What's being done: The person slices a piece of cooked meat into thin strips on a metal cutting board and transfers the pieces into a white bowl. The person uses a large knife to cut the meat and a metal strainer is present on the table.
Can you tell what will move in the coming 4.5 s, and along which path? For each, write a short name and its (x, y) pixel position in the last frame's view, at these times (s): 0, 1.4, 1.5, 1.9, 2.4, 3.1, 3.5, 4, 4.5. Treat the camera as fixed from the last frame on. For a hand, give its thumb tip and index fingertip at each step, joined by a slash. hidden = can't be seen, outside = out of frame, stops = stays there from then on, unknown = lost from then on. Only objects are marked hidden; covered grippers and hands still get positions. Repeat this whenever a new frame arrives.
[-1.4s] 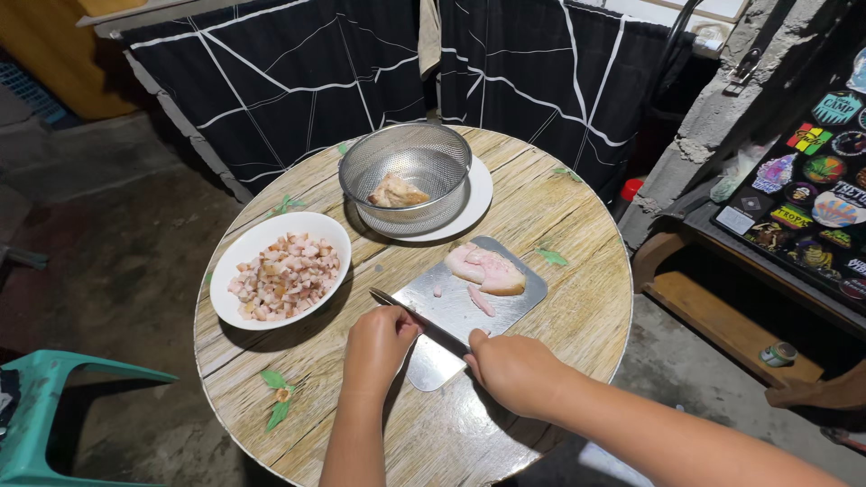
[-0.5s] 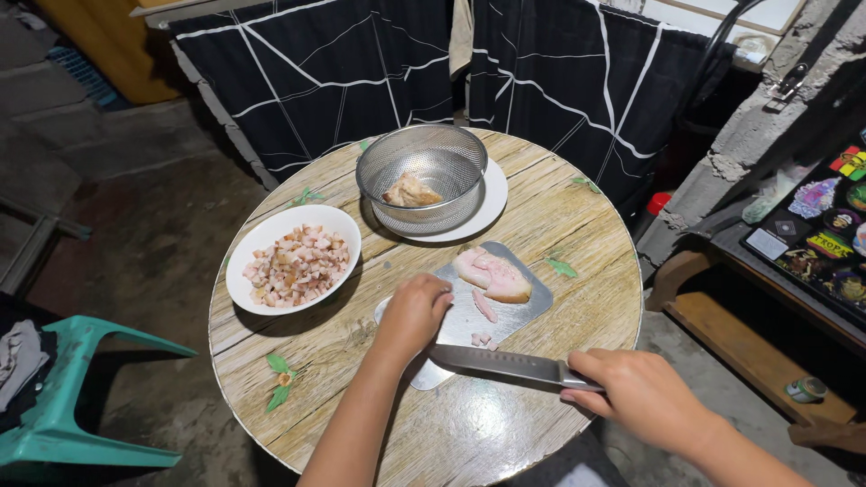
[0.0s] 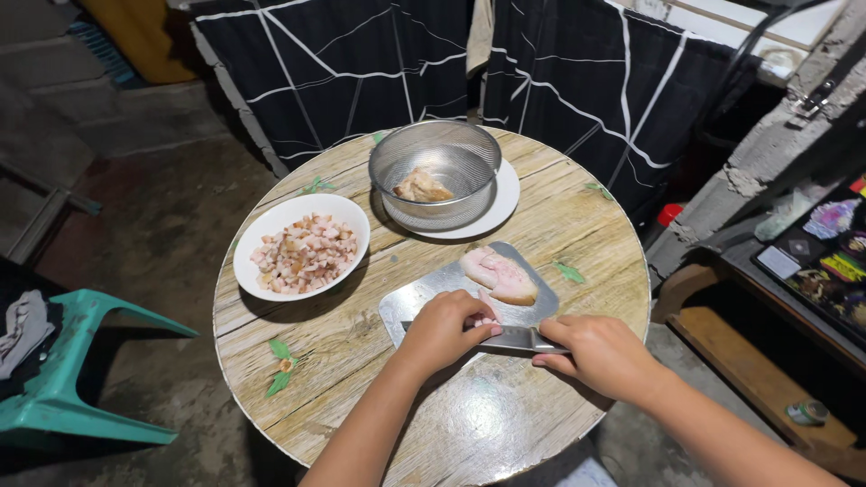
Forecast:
large kitchen knife: (514, 338) (478, 244) (479, 249) (472, 305) (441, 290) (481, 328) (439, 305) (450, 311) (469, 322)
thin strip of cooked pork: (487, 302) (489, 309) (487, 310) (448, 310) (448, 308) (440, 306) stops
left hand: (498, 331)/(488, 322) (484, 313)/(492, 303) (481, 311)/(482, 302) (449, 312)/(438, 314) (446, 311)/(443, 312) (442, 315)/(434, 315) (430, 308)/(423, 308) (429, 308)/(423, 309) (436, 317)/(423, 314)
right hand: (534, 362)/(548, 337) (514, 275)/(526, 272) (516, 281)/(527, 279) (529, 344)/(491, 294) (488, 338)/(460, 292) (525, 360)/(541, 357) (467, 332)/(485, 333) (481, 342)/(500, 343) (506, 354)/(525, 352)

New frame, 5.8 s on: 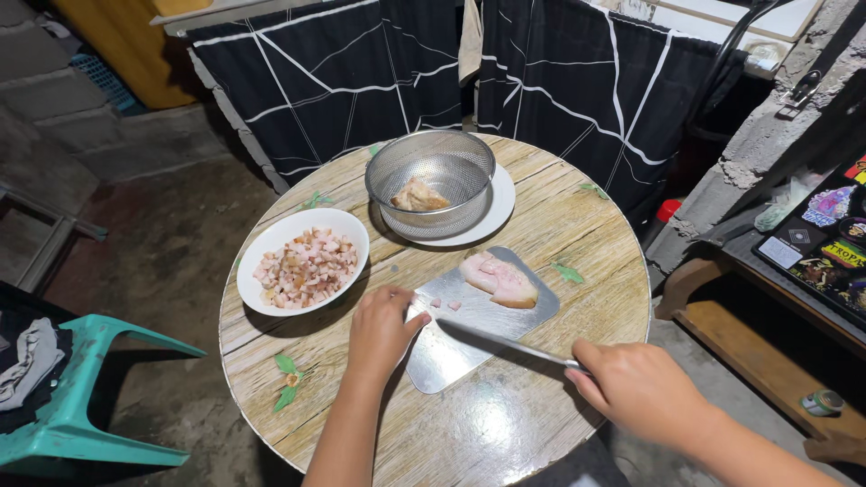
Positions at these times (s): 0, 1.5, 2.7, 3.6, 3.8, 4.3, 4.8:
large kitchen knife: (514, 348) (493, 256) (538, 250) (541, 255) (520, 285) (494, 307) (504, 299)
slice of cooked pork with brown rind: (513, 289) (513, 289) (526, 281) (456, 237) (452, 287) (459, 317) (458, 315)
left hand: (429, 319)/(412, 299) (341, 241)/(333, 243) (527, 303)/(514, 271) (445, 237)/(439, 228) (439, 293)/(433, 299) (466, 332)/(441, 313) (466, 335)/(434, 300)
right hand: (569, 377)/(588, 365) (510, 275)/(526, 274) (576, 288)/(592, 313) (576, 301)/(590, 320) (555, 324)/(567, 333) (546, 349)/(561, 340) (557, 341)/(572, 334)

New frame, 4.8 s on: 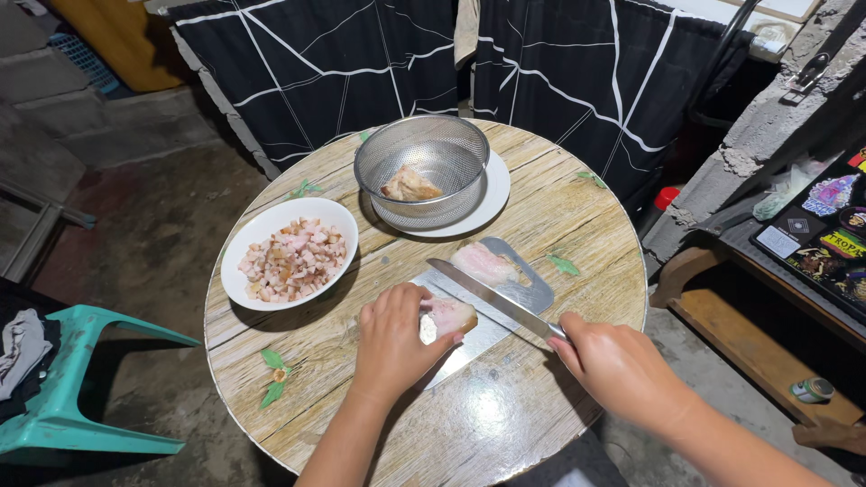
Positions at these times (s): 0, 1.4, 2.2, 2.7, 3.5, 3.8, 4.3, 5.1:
large kitchen knife: (498, 299) (473, 313) (487, 307) (473, 323) (479, 319) (478, 337) (434, 305) (476, 335)
left hand: (459, 337)/(426, 300) (462, 327)/(444, 304) (464, 332)/(434, 311) (459, 334)/(441, 314) (457, 339)/(438, 320) stops
right hand: (552, 344)/(568, 336) (530, 357)/(534, 347) (534, 352)/(547, 344) (523, 377)/(529, 363) (528, 374)/(540, 359) (522, 387)/(533, 374) (474, 349)/(483, 332) (521, 383)/(532, 370)

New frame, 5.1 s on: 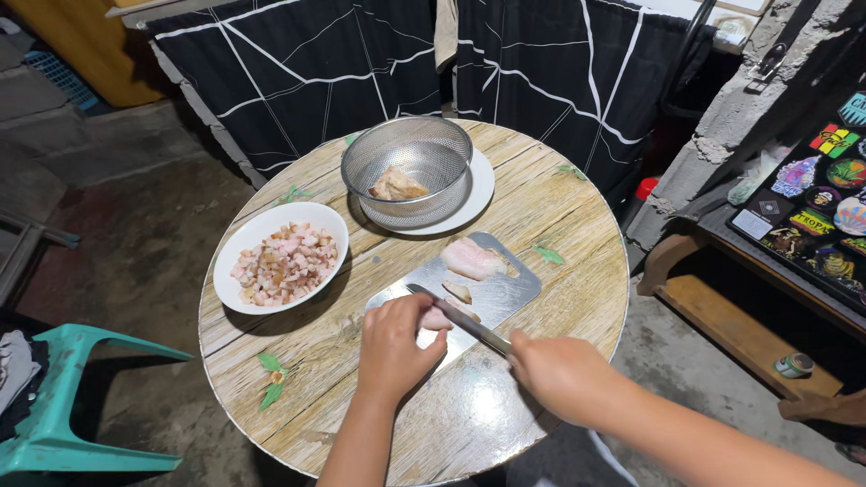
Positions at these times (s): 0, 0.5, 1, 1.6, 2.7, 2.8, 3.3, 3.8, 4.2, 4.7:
large kitchen knife: (468, 323) (474, 325) (448, 318) (463, 331) (472, 350) (462, 344) (472, 337) (448, 335) (470, 346) (436, 335)
slice of cooked pork with brown rind: (436, 319) (437, 319) (428, 322) (423, 319) (409, 324) stops
left hand: (439, 332)/(425, 308) (437, 329)/(424, 315) (432, 325)/(424, 319) (426, 321)/(419, 314) (417, 328)/(406, 323) (418, 327)/(409, 320) (408, 322)/(407, 312) (407, 323)/(401, 320) stops
right hand: (514, 366)/(524, 353) (526, 369)/(529, 351) (489, 354)/(502, 348) (511, 373)/(519, 359) (522, 393)/(527, 375) (508, 387)/(510, 367) (520, 378)/(524, 364) (491, 374)/(500, 365) (520, 386)/(525, 373) (483, 371)/(492, 363)

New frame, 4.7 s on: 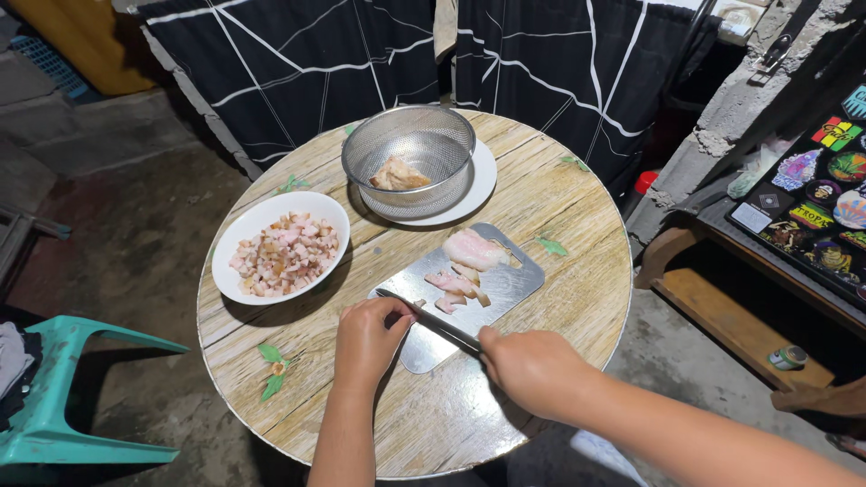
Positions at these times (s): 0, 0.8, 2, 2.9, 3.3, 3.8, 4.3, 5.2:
large kitchen knife: (441, 326) (517, 334) (505, 349) (503, 349) (495, 338) (494, 332) (476, 304) (508, 275)
slice of cooked pork with brown rind: (407, 313) (445, 315) (441, 311) hidden hidden hidden hidden hidden
left hand: (412, 317)/(404, 316) (439, 324)/(436, 316) (443, 322)/(434, 323) (396, 312)/(389, 298) (438, 308)/(434, 303) (458, 317)/(444, 317) (433, 291)/(420, 293) (418, 294)/(417, 284)
right hand: (488, 362)/(496, 354) (571, 378)/(580, 366) (558, 396)/(564, 382) (591, 392)/(538, 345) (548, 368)/(509, 337) (539, 360)/(503, 331) (522, 332)/(486, 302) (557, 321)/(553, 291)

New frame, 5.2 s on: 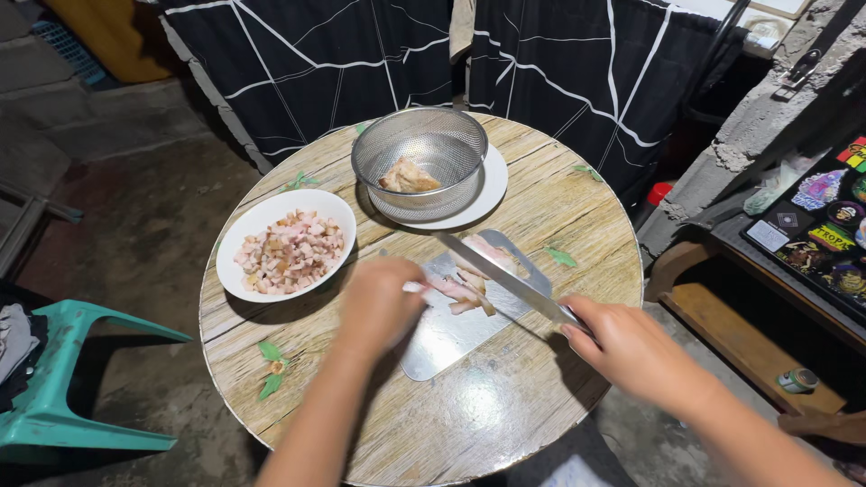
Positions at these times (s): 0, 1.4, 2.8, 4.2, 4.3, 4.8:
large kitchen knife: (514, 283) (477, 334) (467, 324) (500, 352) (500, 351) (498, 331)
left hand: (422, 297)/(422, 287) (436, 322)/(430, 313) (429, 317)/(425, 315) (430, 298)/(430, 286) (438, 295)/(440, 290) (455, 311)/(449, 303)
right hand: (563, 332)/(560, 301) (566, 405)/(506, 337) (551, 384)/(491, 324) (577, 415)/(532, 359) (567, 405)/(527, 359) (560, 373)/(514, 333)

